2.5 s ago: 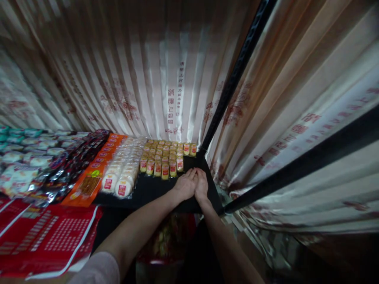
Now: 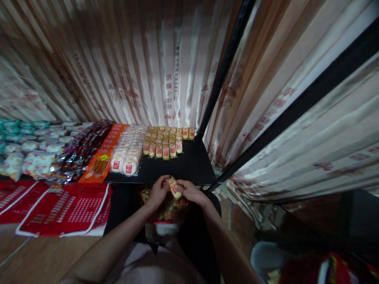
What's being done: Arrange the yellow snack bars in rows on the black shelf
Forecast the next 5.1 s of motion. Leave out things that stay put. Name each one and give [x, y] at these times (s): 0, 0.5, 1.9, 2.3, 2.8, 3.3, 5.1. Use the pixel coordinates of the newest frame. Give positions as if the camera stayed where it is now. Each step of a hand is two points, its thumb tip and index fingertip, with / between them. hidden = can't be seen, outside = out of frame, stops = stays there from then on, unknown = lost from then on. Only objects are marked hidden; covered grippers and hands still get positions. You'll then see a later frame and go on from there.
yellow snack bar: [174, 188] [185, 164] [200, 134] stops
left hand: [169, 184]/[170, 178] [181, 162]/[182, 156] [193, 140]/[196, 135] [194, 140]/[196, 136] [194, 137]/[196, 134] [197, 147]/[200, 144] unknown
right hand: [176, 187]/[174, 190] [187, 171]/[187, 163] [199, 137]/[201, 135] [197, 137]/[198, 134] [197, 140]/[198, 135] [197, 148]/[197, 143] [150, 195]/[147, 198]

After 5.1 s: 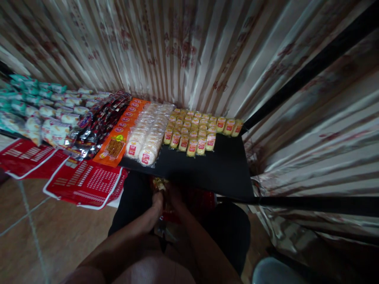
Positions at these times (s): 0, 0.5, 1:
yellow snack bar: [160, 185] [169, 190] [183, 194]
right hand: [163, 188]/[160, 190] [170, 197]/[169, 191] unknown

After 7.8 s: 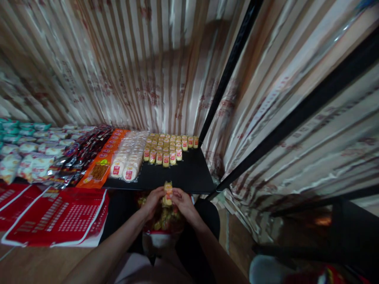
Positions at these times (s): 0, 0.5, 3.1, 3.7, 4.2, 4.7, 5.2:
yellow snack bar: [168, 194] [189, 170] [191, 147] stops
yellow snack bar: hidden hidden hidden hidden hidden [152, 205] [167, 193]
left hand: [168, 193]/[170, 190] [186, 173]/[186, 168] [186, 178]/[187, 173] [155, 208]/[158, 208] unknown
right hand: [170, 195]/[169, 192] [190, 173]/[191, 169] [186, 177]/[181, 171] [158, 209]/[154, 211] [151, 219]/[150, 222] [160, 207]/[156, 206] [170, 186]/[169, 181]

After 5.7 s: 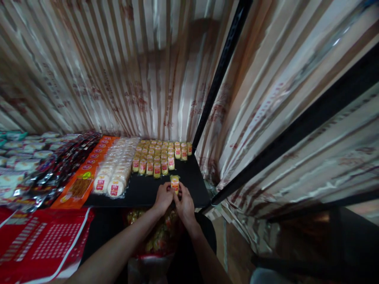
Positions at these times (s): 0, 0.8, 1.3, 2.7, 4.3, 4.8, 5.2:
yellow snack bar: [175, 185] [195, 158] [194, 153] [190, 153] stops
left hand: [173, 188]/[174, 186] [192, 163]/[193, 160] [193, 158]/[194, 155] unknown
right hand: [176, 192]/[177, 182] [194, 164]/[195, 161] [194, 160]/[195, 155] [186, 173]/[186, 166] unknown

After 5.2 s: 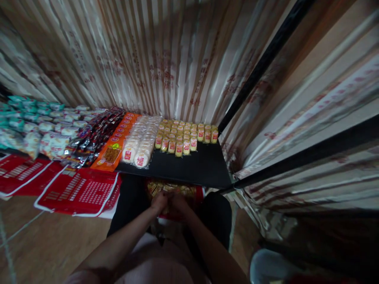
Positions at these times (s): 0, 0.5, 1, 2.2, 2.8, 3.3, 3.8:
yellow snack bar: hidden [176, 196] [185, 180] [206, 141] [204, 138] stops
left hand: [167, 197]/[169, 195] [176, 199]/[179, 193] [184, 179]/[185, 179] [209, 147]/[208, 145] [207, 148]/[208, 143] [211, 149]/[216, 140] [210, 151]/[213, 146]

